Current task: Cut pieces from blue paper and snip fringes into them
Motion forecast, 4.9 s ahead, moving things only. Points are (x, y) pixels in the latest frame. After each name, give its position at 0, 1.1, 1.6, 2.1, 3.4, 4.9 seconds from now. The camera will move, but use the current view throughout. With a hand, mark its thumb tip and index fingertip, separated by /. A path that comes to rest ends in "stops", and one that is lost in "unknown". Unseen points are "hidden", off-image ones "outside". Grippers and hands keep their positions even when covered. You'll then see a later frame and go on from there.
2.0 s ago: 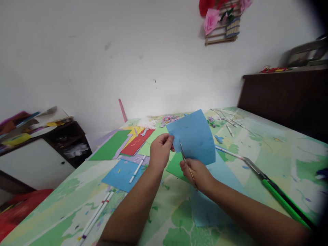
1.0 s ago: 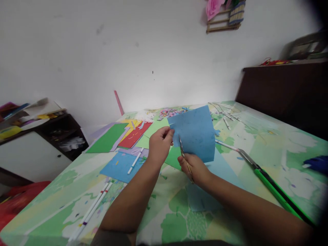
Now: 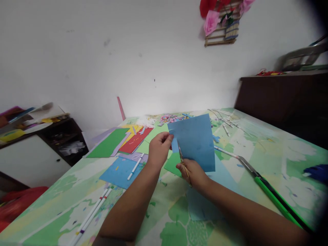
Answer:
gold-handled scissors: (182, 161) (187, 157) hidden hidden (187, 166) (197, 148)
large blue paper sheet: (195, 141) (200, 141) (199, 141) (199, 141) (199, 140) (230, 154)
left hand: (173, 135)/(173, 139) (180, 140)/(180, 143) (180, 140)/(180, 143) (180, 140)/(180, 146) (179, 139)/(178, 144) (185, 144)/(185, 147)
right hand: (174, 163)/(178, 172) (181, 154)/(178, 167) unknown

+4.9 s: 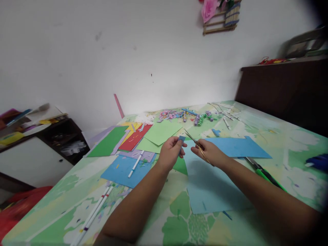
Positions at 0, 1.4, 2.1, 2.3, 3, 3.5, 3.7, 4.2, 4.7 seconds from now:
gold-handled scissors: (196, 143) (201, 161) (199, 167) (199, 166) (200, 167) (201, 167) (202, 166) (205, 161) (201, 165)
small blue paper strip: (181, 141) (190, 161) (191, 166) (191, 165) (192, 167) (192, 167) (193, 166) (188, 166) (193, 164)
left hand: (184, 140)/(184, 143) (193, 161)/(196, 166) (193, 167)/(196, 173) (194, 167)/(196, 174) (193, 168)/(198, 174) (196, 167)/(197, 177) (196, 165)/(198, 171) (192, 159)/(193, 164) (194, 163)/(196, 172)
right hand: (191, 149)/(198, 151) (200, 172)/(205, 168) (197, 177)/(204, 172) (197, 179)/(204, 173) (198, 178)/(204, 169) (201, 178)/(207, 168) (201, 176)/(208, 169) (202, 170)/(210, 170) (199, 175)/(207, 173)

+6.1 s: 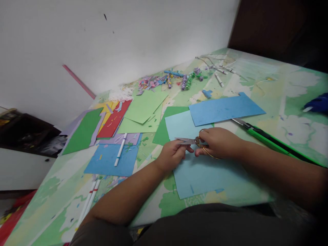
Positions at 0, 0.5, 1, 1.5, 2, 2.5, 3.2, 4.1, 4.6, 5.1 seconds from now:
small blue paper strip: (183, 143) (181, 138) (177, 134) (185, 140) (186, 141) (186, 143) (186, 144) (187, 144) stops
left hand: (186, 145)/(194, 146) (183, 139)/(188, 143) (179, 134)/(181, 139) (186, 141)/(189, 150) (186, 144)/(188, 154) (188, 147)/(190, 157) (189, 146)/(188, 156) (190, 145)/(192, 152) stops
right hand: (195, 154)/(202, 143) (195, 150)/(205, 142) (197, 148)/(206, 142) (196, 155)/(204, 145) (197, 157)/(205, 147) (199, 159)/(204, 145) (201, 161)/(204, 144) stops

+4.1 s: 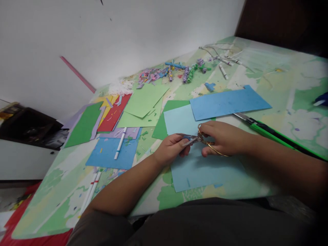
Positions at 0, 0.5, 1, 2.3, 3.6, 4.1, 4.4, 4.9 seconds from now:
left hand: (189, 139)/(191, 147) (190, 138)/(191, 147) (191, 139)/(191, 149) (190, 144)/(191, 156) (189, 141)/(191, 152) (188, 143)/(191, 153) stops

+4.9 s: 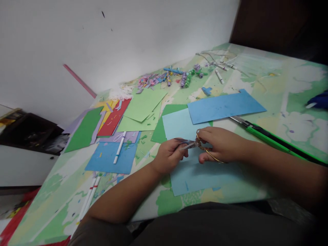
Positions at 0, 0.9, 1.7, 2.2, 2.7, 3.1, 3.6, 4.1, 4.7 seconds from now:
left hand: (187, 145)/(187, 157) (187, 148)/(189, 158) (187, 149)/(188, 160) (188, 150)/(190, 157) (185, 144)/(186, 156) (186, 145)/(188, 156) (187, 146)/(188, 158) (187, 146)/(189, 156) (189, 146)/(191, 151)

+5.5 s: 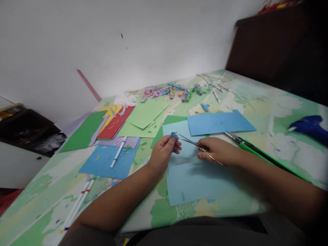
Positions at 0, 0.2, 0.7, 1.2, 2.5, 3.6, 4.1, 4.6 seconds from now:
gold-handled scissors: (197, 144) (196, 147) (195, 149) (195, 152) (196, 151) hidden hidden (217, 129)
small blue paper strip: (174, 137) (180, 140) (185, 146) (186, 149) (186, 150) (168, 143) (169, 144) (172, 145)
left hand: (176, 138)/(179, 141) (181, 141)/(184, 146) (186, 148)/(186, 157) (185, 150)/(188, 158) (185, 151)/(188, 158) (171, 136)/(172, 139) (172, 138)/(173, 140) (174, 139)/(176, 142)
right hand: (195, 156)/(204, 154) (194, 159)/(203, 155) (194, 162)/(203, 157) (194, 166)/(201, 160) (194, 169)/(202, 159) unknown

